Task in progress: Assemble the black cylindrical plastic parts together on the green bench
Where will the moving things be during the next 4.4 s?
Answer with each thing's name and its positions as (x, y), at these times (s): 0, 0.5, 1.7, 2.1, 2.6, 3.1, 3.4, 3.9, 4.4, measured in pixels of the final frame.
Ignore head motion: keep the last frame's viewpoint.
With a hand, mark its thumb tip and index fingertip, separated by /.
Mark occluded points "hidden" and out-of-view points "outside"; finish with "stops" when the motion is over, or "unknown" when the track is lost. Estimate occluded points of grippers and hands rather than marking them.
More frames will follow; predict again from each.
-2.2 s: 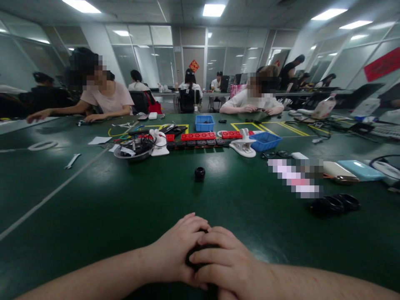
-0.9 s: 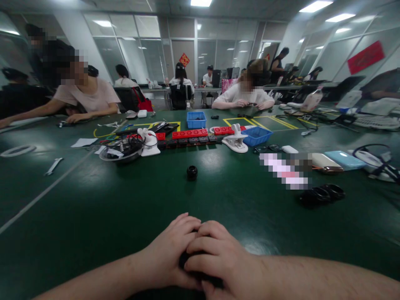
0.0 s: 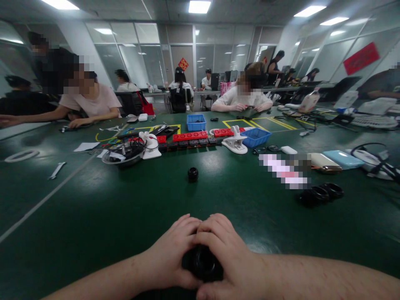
black threaded plastic cylinder: (199, 262) (207, 263) (206, 260) (204, 261) (206, 254) (207, 265) (210, 256) (210, 254) (207, 265)
black plastic ring nut: (208, 262) (223, 225) (218, 253) (218, 256) (218, 252) stops
left hand: (201, 287)/(216, 239) (189, 264)/(199, 223) (220, 296)/(221, 249) (203, 280)/(216, 254) (224, 293)/(207, 241) (203, 275)/(220, 266) (209, 281)/(207, 248) (232, 279)/(201, 244) (201, 275)/(228, 260)
right hand: outside/(190, 244) (222, 242)/(211, 226) (209, 287)/(196, 250) (209, 285)/(199, 255) (205, 288)/(197, 250) (208, 287)/(206, 257) (206, 287)/(203, 257) (206, 285)/(203, 253) unknown

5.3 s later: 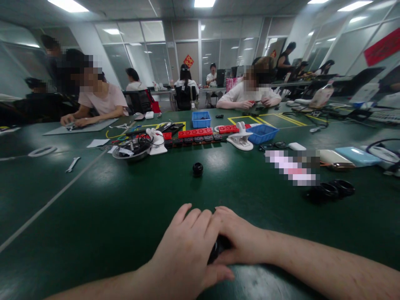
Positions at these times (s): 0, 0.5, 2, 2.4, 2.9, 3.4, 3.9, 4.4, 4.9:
black threaded plastic cylinder: (214, 250) (211, 251) (213, 244) (212, 243) (212, 252) (214, 243) (210, 242) (212, 252) (213, 247)
left hand: (233, 281)/(222, 233) (203, 255)/(225, 253) (208, 255)/(214, 242) (217, 254)/(206, 241) (203, 252)/(229, 253) (216, 253)/(206, 242) (223, 252)/(204, 235) (201, 254)/(224, 258) (210, 260)/(213, 244)

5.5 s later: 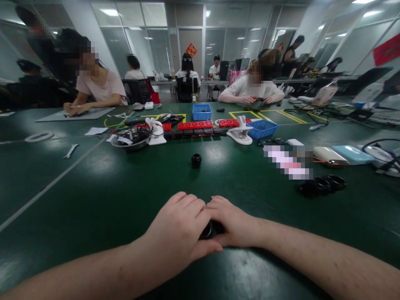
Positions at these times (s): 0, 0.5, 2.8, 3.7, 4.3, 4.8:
black threaded plastic cylinder: (206, 229) (205, 238) hidden (202, 230) (206, 228) (208, 227)
left hand: (218, 248)/(209, 224) (201, 240)/(215, 242) (214, 257)/(231, 243) (192, 229)/(215, 233) (213, 245)/(198, 223) (192, 236)/(223, 243)

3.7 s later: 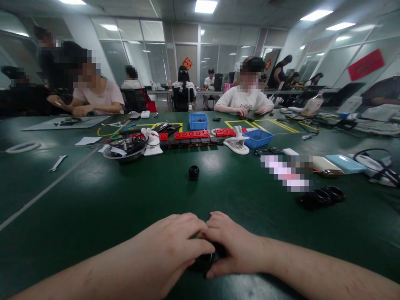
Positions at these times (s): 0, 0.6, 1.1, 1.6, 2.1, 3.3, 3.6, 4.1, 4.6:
black threaded plastic cylinder: (203, 257) (206, 252) (210, 253) (212, 251) hidden (207, 257) (208, 251) (205, 259) (205, 259)
left hand: (191, 257)/(217, 261) (214, 272)/(197, 245) (191, 265)/(227, 274) (205, 270)/(212, 251) (210, 288)/(225, 258) (203, 270)/(214, 261) (211, 267)/(205, 246) (227, 274)/(221, 245) (196, 260)/(218, 259)

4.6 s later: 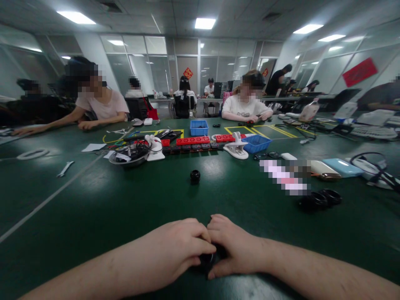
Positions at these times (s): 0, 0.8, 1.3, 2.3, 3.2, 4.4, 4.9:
black threaded plastic cylinder: (206, 257) (206, 251) (202, 247) (196, 253) (191, 244) stops
black plastic ring nut: (219, 252) (218, 251) (217, 250) (212, 250) (217, 215) (220, 241) (221, 243)
left hand: (198, 258)/(219, 257) (212, 275)/(200, 249) (224, 269)/(196, 241) (205, 279)/(203, 247) (195, 262)/(199, 233) (195, 260)/(197, 236) (195, 261)/(197, 238)
right hand: (209, 283)/(206, 253) (207, 280)/(208, 251) (214, 293)/(201, 248) (202, 283)/(198, 237) (218, 229)/(220, 228) (223, 253)/(217, 239) (220, 260)/(218, 241)

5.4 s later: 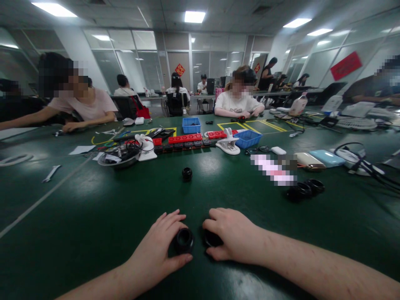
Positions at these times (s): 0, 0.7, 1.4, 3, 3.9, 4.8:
black threaded plastic cylinder: (183, 240) (181, 249) (191, 205) (314, 218) stops
black plastic ring nut: (212, 238) (214, 239) (215, 241) (215, 241) (362, 205) (323, 213)
left hand: (187, 256)/(188, 233) (183, 264)/(182, 211) (185, 263)/(182, 209) unknown
right hand: (210, 255)/(209, 235) (188, 263)/(182, 220) (190, 212)/(191, 201) unknown

